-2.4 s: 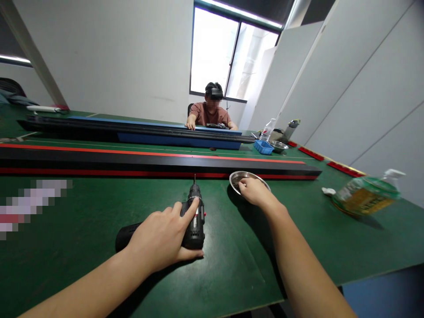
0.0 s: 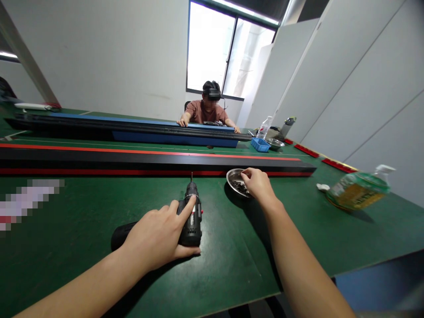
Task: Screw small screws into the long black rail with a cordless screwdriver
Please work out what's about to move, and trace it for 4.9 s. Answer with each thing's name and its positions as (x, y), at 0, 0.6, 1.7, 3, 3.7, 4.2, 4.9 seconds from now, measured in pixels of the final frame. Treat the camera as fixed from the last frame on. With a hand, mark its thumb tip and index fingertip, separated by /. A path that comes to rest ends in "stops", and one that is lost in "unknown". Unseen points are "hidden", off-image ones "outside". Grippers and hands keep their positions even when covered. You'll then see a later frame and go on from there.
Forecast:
black cordless screwdriver: (189, 224) (189, 224) (190, 224) (191, 231) (191, 234) (191, 234) (194, 227)
small dark screw: (241, 173) (240, 174) (239, 173) (195, 172) (194, 173) (194, 171) hidden
left hand: (198, 246)/(196, 198) (198, 245)/(196, 197) (198, 246)/(196, 197) (197, 255)/(198, 202) (197, 260)/(198, 204) (198, 262)/(198, 205) (203, 250)/(199, 199)
right hand: (242, 175)/(241, 175) (241, 175)/(239, 176) (240, 174)/(238, 175) (195, 170)/(194, 173) (192, 170)/(192, 173) (194, 169)/(192, 176) (207, 168)/(202, 171)

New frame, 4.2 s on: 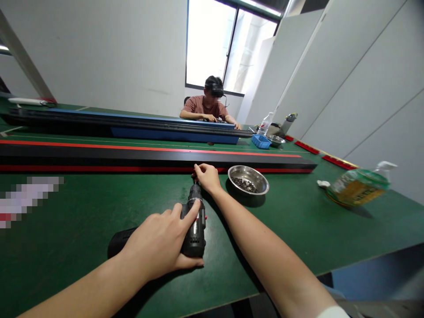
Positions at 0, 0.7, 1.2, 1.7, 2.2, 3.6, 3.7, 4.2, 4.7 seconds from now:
black cordless screwdriver: (193, 231) (195, 224) (194, 221) (194, 221) (192, 223) stops
left hand: (200, 258)/(200, 202) (205, 247)/(200, 196) (203, 246)/(198, 195) (204, 244)/(199, 194) (202, 246)/(199, 195) (201, 248)/(200, 196) stops
right hand: (194, 165)/(193, 173) (207, 165)/(203, 168) (202, 172)/(198, 172) (224, 168)/(221, 165) (232, 175)/(232, 181) (243, 178)/(236, 173) (242, 180)/(236, 173) (239, 176)/(234, 173) (237, 177)/(235, 176)

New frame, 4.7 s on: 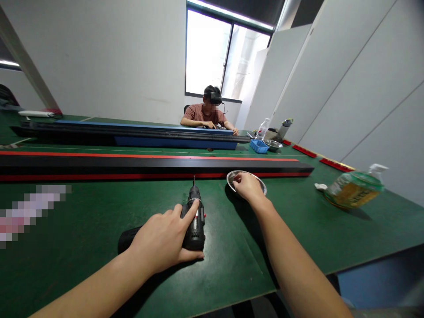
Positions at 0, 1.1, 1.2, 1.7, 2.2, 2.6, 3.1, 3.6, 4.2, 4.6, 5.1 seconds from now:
small dark screw: hidden hidden hidden hidden hidden hidden hidden (234, 176) (199, 179) stops
right hand: (235, 182)/(233, 181) (230, 181)/(235, 188) (231, 182)/(234, 187) (238, 185)/(234, 180) (234, 184)/(234, 181) (232, 190)/(235, 190) (234, 186)/(236, 189) (236, 177)/(235, 178) (200, 180)/(197, 183) (198, 174)/(197, 178) (197, 177)/(195, 177)

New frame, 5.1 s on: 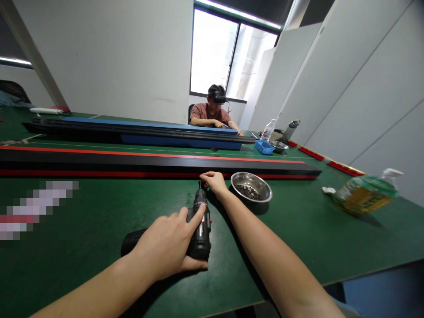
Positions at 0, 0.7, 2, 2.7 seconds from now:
black cordless screwdriver: (198, 235) (198, 234) (198, 234) (197, 225)
left hand: (204, 263)/(205, 206) (204, 262)/(205, 206) (205, 262)/(205, 206) (207, 249)/(203, 200)
right hand: (201, 177)/(199, 178) (201, 178)/(198, 179) (203, 173)/(198, 177) (244, 161)/(237, 165)

